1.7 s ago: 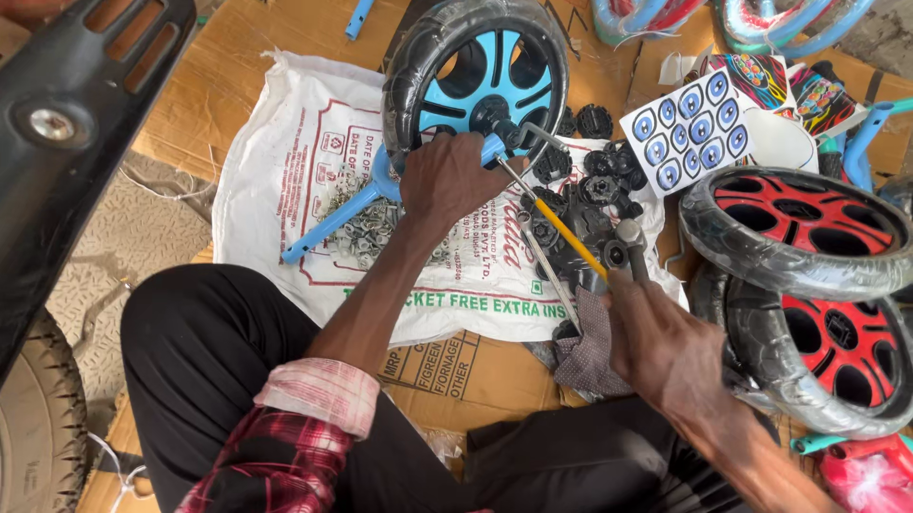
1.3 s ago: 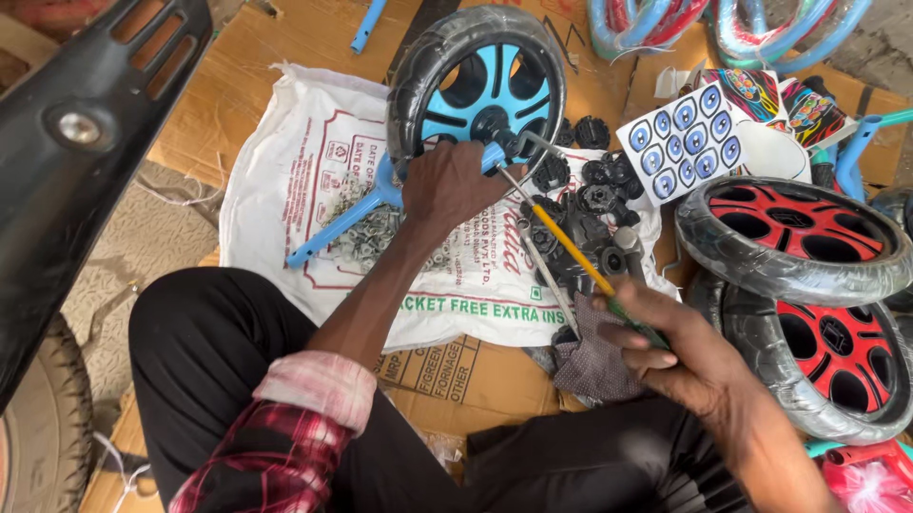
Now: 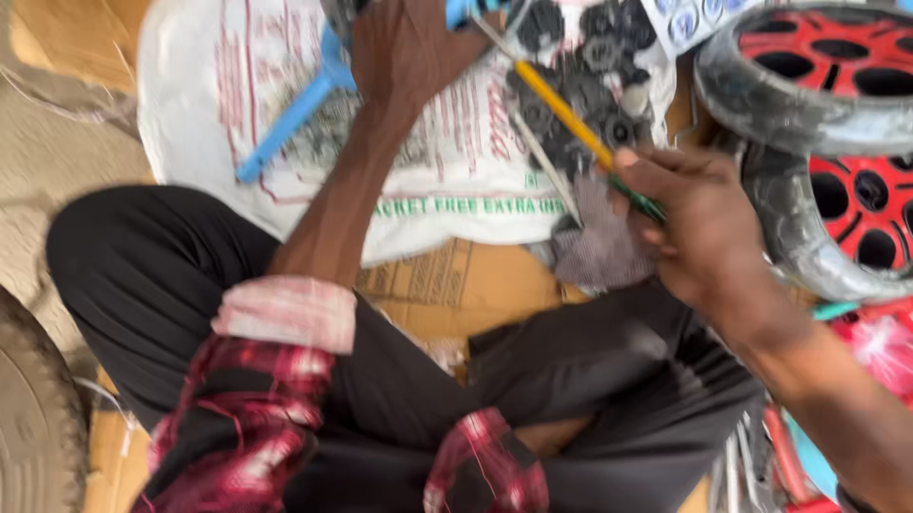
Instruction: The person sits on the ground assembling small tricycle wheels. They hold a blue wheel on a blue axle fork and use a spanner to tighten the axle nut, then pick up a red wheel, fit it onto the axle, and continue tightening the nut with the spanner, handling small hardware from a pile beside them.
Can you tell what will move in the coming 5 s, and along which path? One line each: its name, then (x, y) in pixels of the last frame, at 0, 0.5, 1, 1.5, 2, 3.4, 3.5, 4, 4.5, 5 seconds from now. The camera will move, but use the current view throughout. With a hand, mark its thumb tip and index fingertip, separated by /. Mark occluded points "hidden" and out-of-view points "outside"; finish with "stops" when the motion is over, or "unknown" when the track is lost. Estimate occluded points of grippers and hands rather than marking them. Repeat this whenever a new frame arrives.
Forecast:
yellow screwdriver with green handle: (582, 131) (599, 120) (590, 136) (595, 120) (593, 122) (593, 125) (592, 123) (588, 129) (598, 106) (588, 126)
right hand: (637, 153)/(626, 159) (635, 180)/(648, 148) (623, 169)/(612, 162) (628, 185)/(638, 154) (627, 176)/(636, 145) (624, 171)/(621, 153) (626, 175)/(628, 151) (619, 184)/(625, 157) (636, 168)/(649, 129) (625, 165)/(616, 152)

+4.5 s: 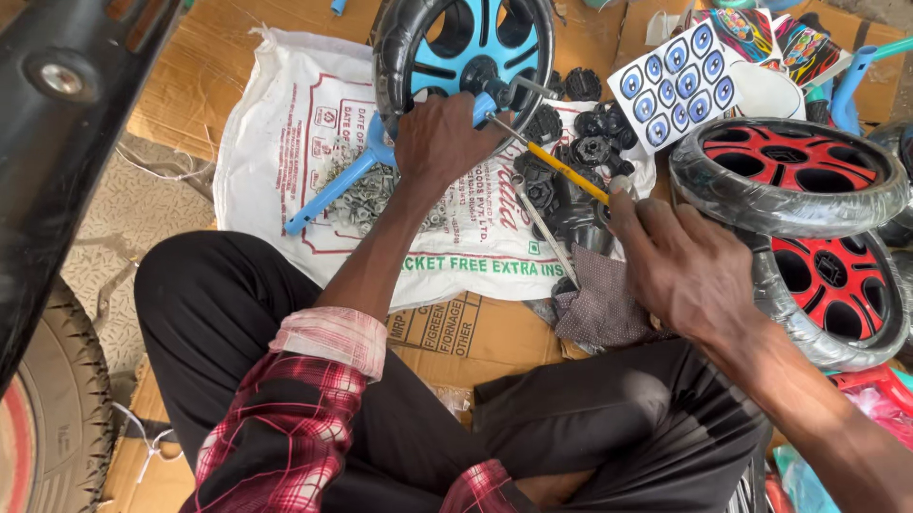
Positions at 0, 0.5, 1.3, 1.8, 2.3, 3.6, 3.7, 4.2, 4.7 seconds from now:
yellow screwdriver with green handle: (585, 184) (576, 196) (570, 196) (564, 178) (571, 170) (557, 181) (568, 197) (569, 168) (574, 243)
right hand: (619, 235)/(628, 204) (609, 233)/(603, 223) (599, 241)/(592, 230) (598, 242)/(600, 225) (605, 242)/(616, 210) (604, 228)/(586, 237) (598, 236)/(584, 242) (590, 230)/(601, 220) (558, 287)/(573, 285)

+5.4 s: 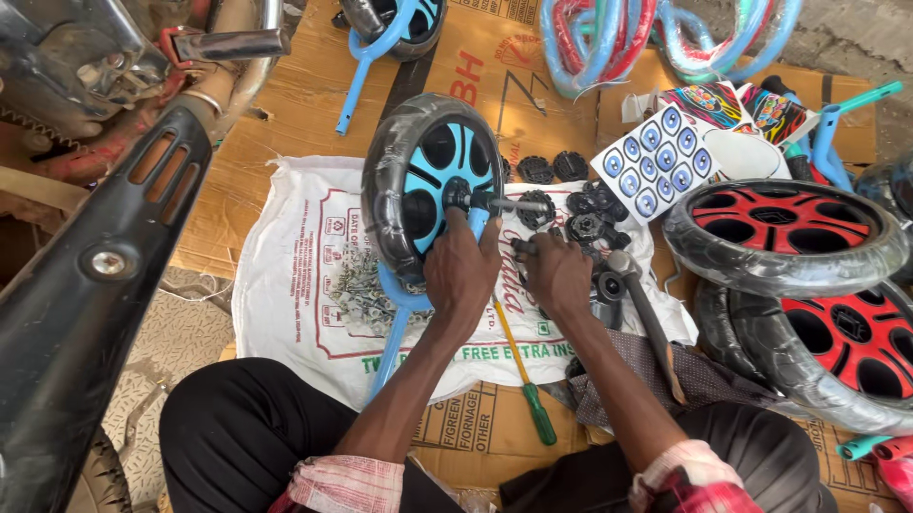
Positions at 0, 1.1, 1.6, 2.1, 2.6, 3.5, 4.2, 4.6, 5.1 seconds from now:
blue-spoked wheel with blue fork: (434, 190) (507, 217) (501, 212) (425, 183) (430, 203) (445, 204) (525, 200) (508, 201) (503, 202)
round black plastic pedal: hidden (614, 283) (631, 296) (611, 282) (562, 322) (523, 311) hidden hidden hidden
left hand: (499, 221)/(467, 229) (544, 281)/(523, 261) (532, 285)/(519, 257) (483, 227)/(470, 179) (486, 230)/(480, 201) (372, 195)/(405, 197) (449, 190)/(458, 201) (430, 189)/(446, 206) (422, 188)/(440, 214)
right hand: (525, 255)/(533, 244) (600, 288)/(608, 274) (616, 297)/(629, 288) (615, 287)/(619, 268) (566, 321)/(569, 306) (524, 223)/(529, 211) (567, 236)/(595, 208) (524, 352)/(535, 340) (554, 322)/(567, 306)

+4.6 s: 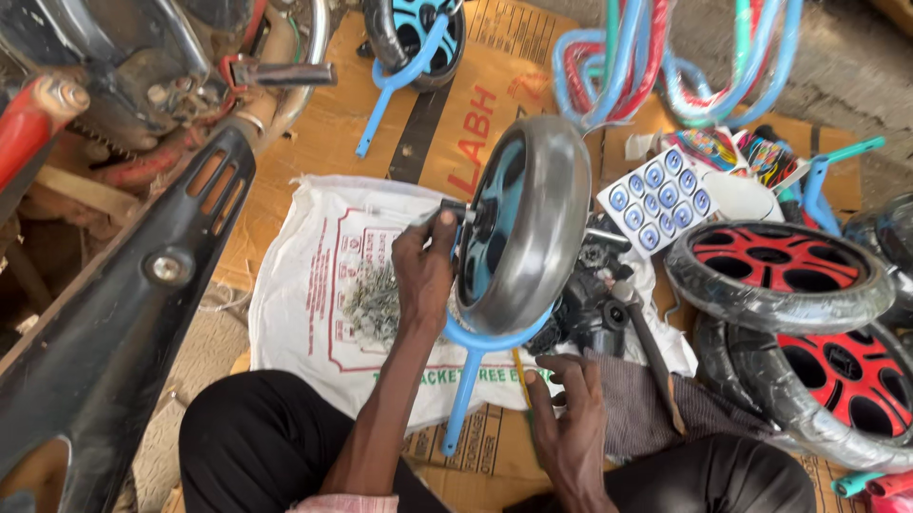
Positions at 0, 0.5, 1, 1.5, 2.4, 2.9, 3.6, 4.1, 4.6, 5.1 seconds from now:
blue-spoked wheel with blue fork: (521, 228) (516, 229) (491, 228) (493, 224) (445, 213) stops
round black plastic pedal: hidden hidden hidden hidden (530, 333) (548, 325) (590, 253) (589, 254) (582, 236) (543, 239)
left hand: (448, 213)/(461, 229) (440, 211)/(455, 237) (430, 210)/(434, 223) (409, 180)/(457, 187) (503, 233)/(482, 193) (500, 256)/(490, 207) (498, 242)/(482, 205) (498, 241)/(484, 203) (500, 241)/(486, 203) (511, 242)/(492, 201)
right hand: (531, 375)/(541, 364) (560, 347)/(572, 332) (516, 326)/(522, 309) (483, 316)/(499, 309) (527, 355)/(548, 313) (552, 329)/(562, 314) (594, 261)/(616, 247) (566, 256)/(574, 238) (550, 244)/(555, 215) (588, 230)/(590, 226)

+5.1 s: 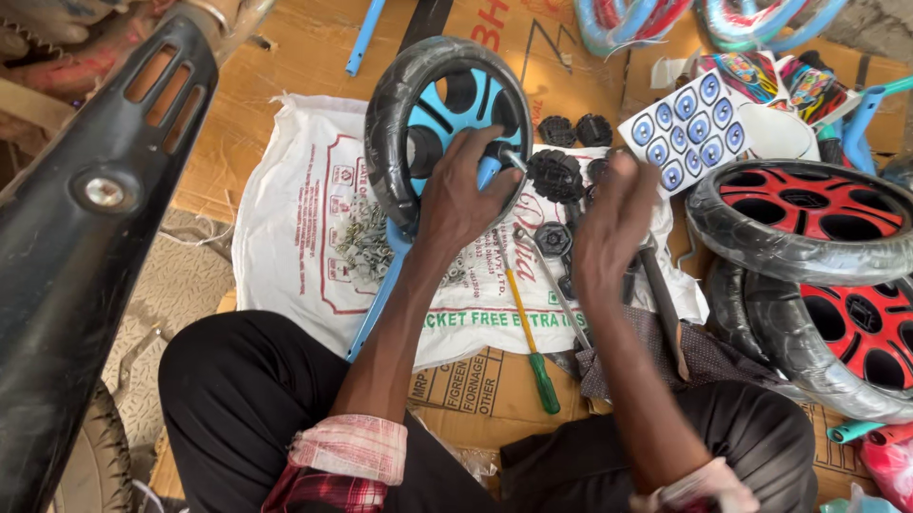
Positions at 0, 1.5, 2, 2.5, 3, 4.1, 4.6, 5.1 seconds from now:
blue-spoked wheel with blue fork: (449, 140) (383, 104) (382, 109) (383, 108) (412, 121) (450, 159) stops
round black plastic pedal: (555, 175) (398, 68) (394, 67) (405, 62) (488, 107) (578, 170) stops
left hand: (519, 178)/(500, 131) (380, 40)/(404, 27) (371, 54)/(392, 37) (375, 56)/(397, 41) (481, 101)/(472, 81) (582, 168)/(562, 152) (576, 169)/(562, 155) (586, 175)/(567, 161)
right hand: (607, 167)/(608, 162) (457, 265)/(449, 251) (436, 265)/(427, 256) (468, 260)/(461, 254) (444, 261)/(445, 255) (602, 195)/(609, 189) (587, 186)/(594, 188) (585, 187)/(596, 183)

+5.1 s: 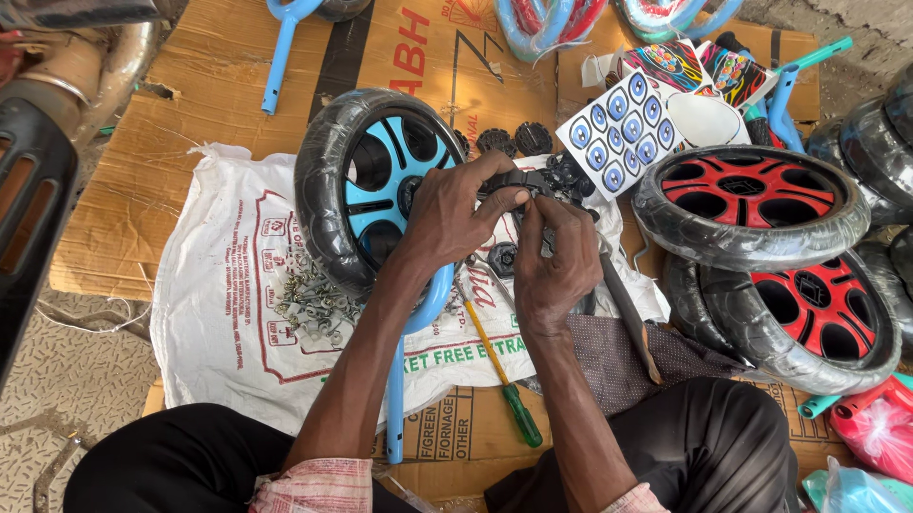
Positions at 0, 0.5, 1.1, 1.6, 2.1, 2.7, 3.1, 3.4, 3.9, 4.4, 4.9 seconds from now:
blue-spoked wheel with blue fork: (382, 192) (380, 190) (379, 192) (378, 191) (380, 193) (372, 184) (481, 165) (480, 187) (469, 181) (423, 171) (406, 172)
round black plastic pedal: (514, 187) (513, 187) (511, 186) (512, 187) (516, 186) (452, 159) (279, 64) (339, 125) (371, 150) hidden hidden
left hand: (529, 194)/(508, 181) (530, 204)/(510, 181) (532, 202)/(509, 186) (533, 199)/(502, 190) (532, 192)/(504, 176) (439, 128)/(441, 143) (339, 52)/(363, 111) (395, 127)/(412, 169) (353, 170)/(374, 181) (316, 171)/(335, 174) (389, 244)/(392, 251)
right hand: (530, 207)/(540, 203) (531, 209)/(538, 206) (532, 210)/(538, 207) (535, 210)/(544, 217) (536, 208)/(546, 209) (521, 320)/(520, 313) (623, 261)/(580, 244) (631, 241)/(590, 221) (594, 226)/(570, 227) (516, 192)/(493, 195) (483, 199)/(465, 201)

